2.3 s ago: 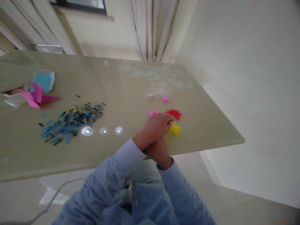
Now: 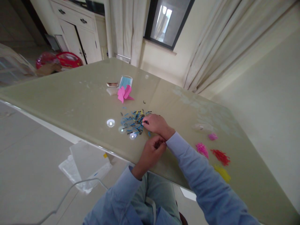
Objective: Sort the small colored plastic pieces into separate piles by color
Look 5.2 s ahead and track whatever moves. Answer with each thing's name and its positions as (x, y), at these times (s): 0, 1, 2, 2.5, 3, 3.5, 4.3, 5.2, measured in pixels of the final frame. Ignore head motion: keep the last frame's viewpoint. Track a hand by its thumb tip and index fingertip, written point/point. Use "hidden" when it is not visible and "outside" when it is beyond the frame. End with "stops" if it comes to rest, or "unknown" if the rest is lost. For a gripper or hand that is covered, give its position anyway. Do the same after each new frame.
small yellow plastic piece: hidden hidden hidden (146, 122) (188, 131) (215, 158) (228, 178) hidden
left hand: (166, 144)/(166, 145) (167, 146)/(167, 148) (167, 146)/(166, 149) (168, 147)/(169, 148) (169, 146)/(168, 145) (167, 146)/(165, 143) (167, 145)/(164, 142) (155, 127)/(152, 126)
right hand: (144, 123)/(144, 123) (146, 125)/(145, 124) (147, 125)/(145, 125) (149, 122)/(148, 123) (191, 133)/(187, 136) (221, 158)/(216, 165) (231, 179)/(228, 177) (189, 158)/(183, 161)

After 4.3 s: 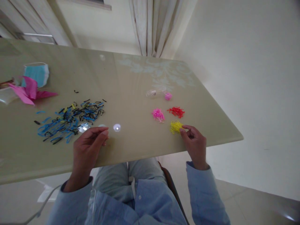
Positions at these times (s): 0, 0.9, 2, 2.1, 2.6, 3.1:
left hand: (108, 132)/(106, 129) (77, 120)/(81, 120) (64, 111)/(68, 111) (65, 112)/(67, 112) (65, 123)/(69, 120) (69, 122)/(76, 120)
right hand: (182, 129)/(182, 128) (136, 132)/(137, 136) (134, 133)/(137, 136) stops

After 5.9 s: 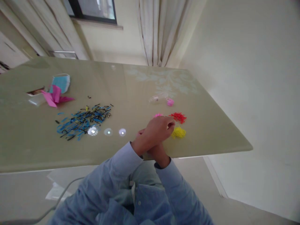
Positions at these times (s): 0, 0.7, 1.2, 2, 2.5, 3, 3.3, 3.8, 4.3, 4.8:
left hand: (171, 125)/(172, 128) (118, 134)/(122, 134) (119, 135)/(124, 131) (116, 134)/(122, 130) (118, 136)/(124, 132) stops

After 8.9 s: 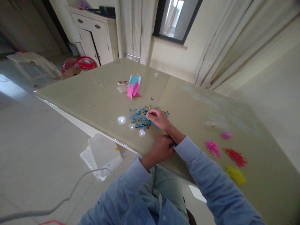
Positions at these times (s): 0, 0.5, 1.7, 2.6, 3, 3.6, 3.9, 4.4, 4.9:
small yellow plastic piece: (147, 116) (152, 117) (163, 124) (246, 162) (244, 177) hidden hidden hidden hidden
left hand: (173, 147)/(175, 149) (174, 144)/(175, 149) (174, 143)/(177, 145) (176, 143)/(177, 143) (176, 143)/(175, 141) (177, 143)/(176, 142) (176, 142)/(178, 142) (157, 119)/(158, 118) (147, 105)/(147, 106)
right hand: (147, 116)/(147, 117) (152, 114)/(152, 116) (165, 126)/(164, 123) (247, 167)/(242, 164) (249, 179)/(246, 176) (252, 181)/(248, 178) (212, 167)/(208, 165) (193, 157)/(189, 156) (191, 155)/(188, 155)

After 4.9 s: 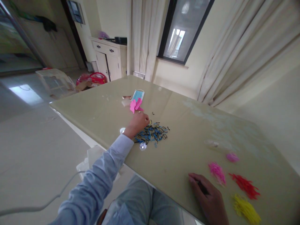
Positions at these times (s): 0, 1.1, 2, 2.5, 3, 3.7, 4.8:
small yellow plastic piece: (149, 122) (158, 129) (213, 162) (252, 206) hidden hidden hidden
left hand: (148, 120)/(148, 120) (156, 129)/(155, 133) (212, 165)/(211, 168) (254, 202)/(245, 203) (247, 200)/(242, 206) (213, 172)/(217, 176) (171, 160)/(174, 162)
right hand: (191, 178)/(189, 177) (193, 178)/(190, 177) (192, 179)/(188, 176) (182, 180)/(180, 166) unknown

